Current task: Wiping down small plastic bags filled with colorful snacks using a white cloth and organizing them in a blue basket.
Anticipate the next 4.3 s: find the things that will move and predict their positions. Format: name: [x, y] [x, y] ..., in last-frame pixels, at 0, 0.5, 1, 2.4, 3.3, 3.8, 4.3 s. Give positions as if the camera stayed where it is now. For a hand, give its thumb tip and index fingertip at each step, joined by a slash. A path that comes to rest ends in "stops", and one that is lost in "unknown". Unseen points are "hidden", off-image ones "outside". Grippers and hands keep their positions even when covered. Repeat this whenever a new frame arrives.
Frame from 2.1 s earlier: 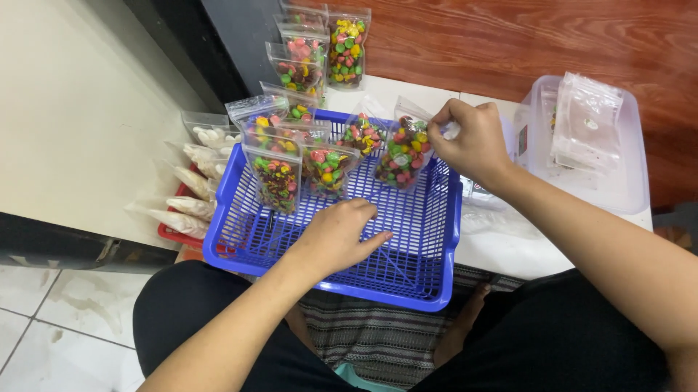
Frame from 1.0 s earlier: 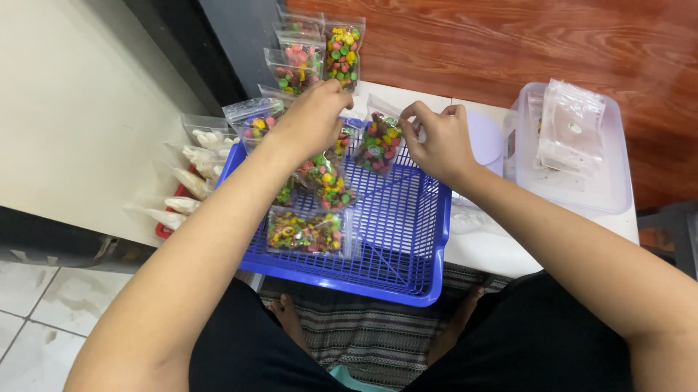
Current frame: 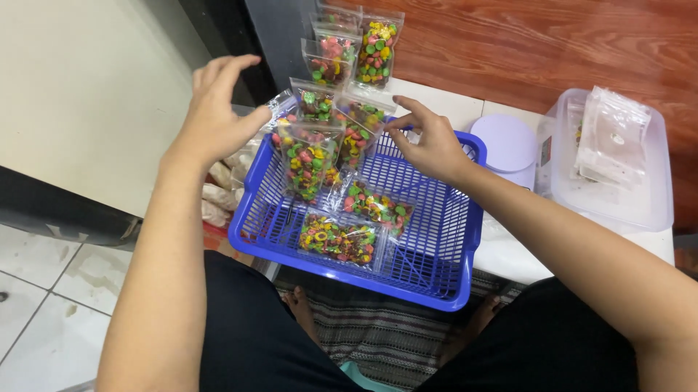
white cloth: [412, 136] [397, 154] [397, 147] [401, 159] [393, 162] [388, 164] [374, 147]
clear bag of colorful snacks: [359, 128] [356, 128] [355, 124] [353, 116] stops
clear bag of colorful snacks: [376, 208] [376, 208] [376, 208] [360, 160] [343, 164] [341, 160] [345, 150]
clear bag of colorful snacks: [341, 240] [341, 240] [341, 240] [341, 240] [341, 237] [354, 191] [337, 181]
clear bag of colorful snacks: [280, 118] [284, 119] [310, 113] stops
left hand: [264, 110]/[259, 62] [276, 131]/[275, 116] [293, 115]/[294, 84] [321, 148]/[319, 129] [333, 159]/[333, 144] [328, 161]/[334, 143] [327, 148]/[334, 131]
right hand: [391, 130]/[393, 95] [368, 161]/[386, 119] [375, 143]/[376, 118] [370, 173]/[375, 150] [379, 244]/[393, 229] [361, 168]/[354, 164] [337, 158]/[344, 132]

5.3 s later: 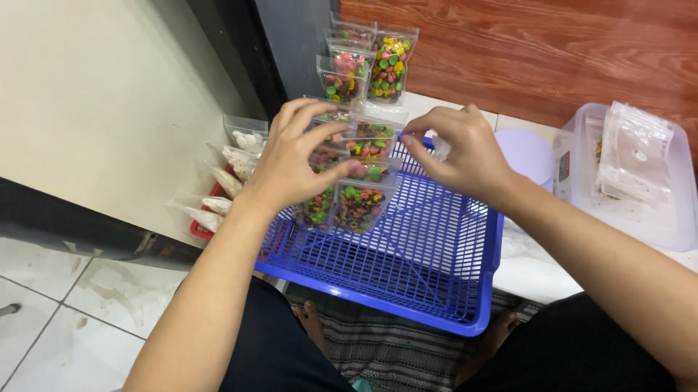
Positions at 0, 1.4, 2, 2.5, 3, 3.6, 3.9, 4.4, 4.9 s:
white cloth: [441, 147] [559, 102] [500, 186] [498, 171] [469, 205] [452, 209] [468, 174] [449, 200] [422, 237]
clear bag of colorful snacks: hidden [447, 100] [441, 208] [456, 206] [439, 211] [420, 207] [427, 204] [424, 199] [428, 198]
left hand: [363, 165]/[347, 131] [400, 161]/[360, 112] [454, 229]/[447, 177] [468, 224]/[461, 169] [467, 222]/[459, 195] [437, 188]/[443, 174] [424, 167]/[457, 187] [383, 155]/[440, 165] [389, 155]/[447, 169]
right hand: [405, 138]/[401, 132] [507, 76]/[509, 82] [500, 185]/[491, 155] [485, 159]/[499, 146] [495, 182]/[472, 144] [451, 220]/[437, 193] [459, 182]/[458, 163] [435, 209]/[439, 193] [410, 240]/[415, 231]

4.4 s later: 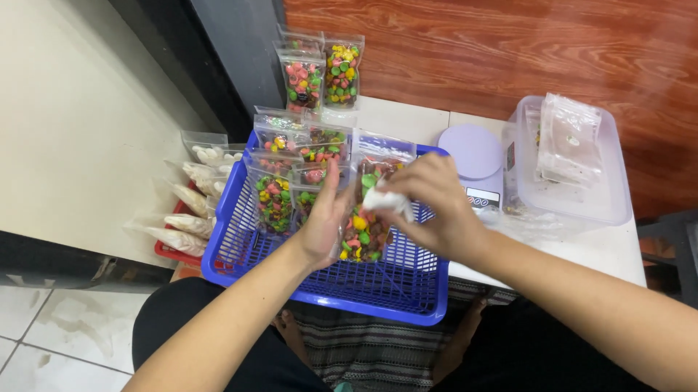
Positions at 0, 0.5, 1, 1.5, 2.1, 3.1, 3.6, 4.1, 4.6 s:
white cloth: [387, 201] [366, 240] [375, 254] [385, 195] [393, 167] [415, 159] [405, 169] [401, 178] [413, 158]
clear bag of colorful snacks: [371, 203] [374, 201] [358, 190] [366, 197] [390, 219] [384, 194] [380, 195] [383, 200] [378, 196]
left hand: [325, 164]/[384, 169] [330, 164]/[391, 172] [349, 158]/[380, 159] [357, 172]/[350, 147] [392, 205]/[381, 162] [399, 219]/[384, 149] [397, 220]/[383, 146] [399, 226]/[395, 150] [388, 221]/[388, 147]
right hand: [376, 211]/[378, 196] [356, 243]/[360, 234] [362, 252]/[370, 248] [379, 197]/[383, 190] [381, 177]/[392, 170] [405, 154]/[414, 158] [397, 167]/[406, 168] [382, 178]/[397, 173] [401, 156]/[413, 156]

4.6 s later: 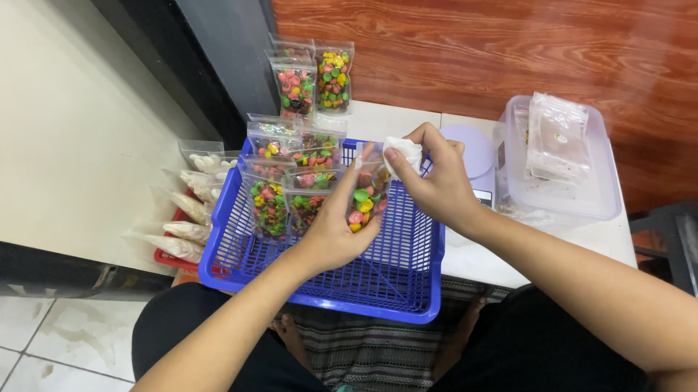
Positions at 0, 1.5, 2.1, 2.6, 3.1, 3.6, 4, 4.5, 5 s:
white cloth: [402, 155] [387, 186] [371, 218] [387, 182] [369, 209] [348, 235] [344, 230] [346, 243] [358, 194]
clear bag of colorful snacks: [369, 193] [346, 176] [340, 175] [354, 197] [358, 201] [359, 194] [354, 195] [363, 196] [362, 206]
left hand: [380, 217]/[376, 144] [362, 177]/[350, 144] [362, 185]/[348, 157] [332, 162]/[381, 160] [330, 158]/[357, 146] [319, 158]/[337, 149] [314, 159]/[376, 145] [307, 170]/[377, 142] [311, 171]/[375, 142]
right hand: [390, 153]/[403, 153] [374, 192]/[380, 183] [362, 217]/[368, 212] [374, 187]/[375, 175] [360, 221]/[360, 217] [351, 244]/[354, 246] [346, 237]/[346, 239] [350, 249]/[343, 252] [363, 212]/[360, 206]

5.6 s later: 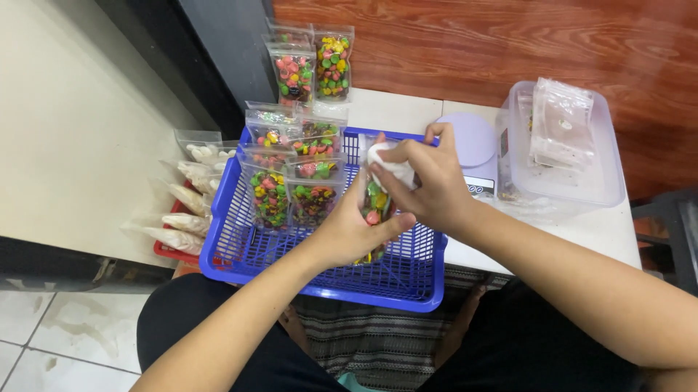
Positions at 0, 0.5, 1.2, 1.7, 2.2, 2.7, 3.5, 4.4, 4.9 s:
white cloth: [389, 162] [404, 153] [399, 167] [445, 123] [420, 159] [399, 187] [402, 190] [407, 226] [403, 204]
clear bag of colorful snacks: [377, 200] [383, 187] [393, 183] [432, 157] [401, 217] [396, 218] [364, 213] [353, 205] [345, 196]
left hand: [418, 228]/[401, 161] [419, 237]/[392, 134] [408, 219]/[407, 166] [460, 175]/[445, 117] [391, 201]/[376, 163] [372, 193]/[374, 167] [393, 196]/[364, 172] [358, 190]/[357, 191] [337, 201]/[340, 170]
right hand: [375, 164]/[383, 157] [391, 151]/[399, 144] [380, 167]/[388, 163] [428, 120]/[438, 111] [411, 167]/[406, 154] [396, 201]/[389, 191] [395, 201]/[390, 188] [403, 235]/[398, 230] [405, 215]/[399, 211]

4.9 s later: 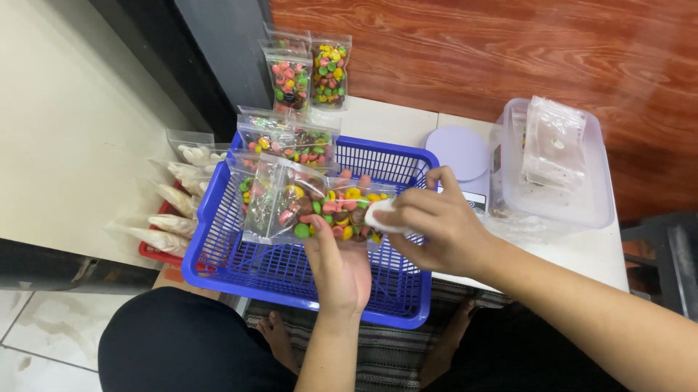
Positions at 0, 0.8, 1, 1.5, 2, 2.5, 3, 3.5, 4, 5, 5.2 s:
white cloth: [384, 216] [396, 198] [381, 230] [376, 235] [395, 198] [391, 205] [380, 231] [389, 211] [391, 221] [386, 219] [404, 179]
clear bag of colorful snacks: [325, 205] [329, 209] [331, 207] [332, 206] [348, 208] [353, 210] [354, 209] [369, 214] [379, 218] [389, 222] [391, 232]
left hand: [317, 211]/[322, 179] [320, 213]/[335, 178] [326, 215]/[339, 184] [328, 214]/[345, 180] [337, 212]/[360, 180] [306, 221]/[356, 180] [304, 217]/[349, 182] [324, 210]/[361, 179] [405, 244]/[373, 184] [414, 253]/[384, 179] [415, 256]/[386, 181]
right hand: [387, 227]/[380, 223] [394, 208]/[388, 202] [375, 240]/[370, 238] [376, 241]/[369, 239] [391, 207]/[386, 200] [390, 213]/[383, 205] [379, 238]/[370, 231] [383, 221]/[377, 212] [386, 231]/[379, 223] [384, 229]/[374, 221] [398, 186]/[390, 175]

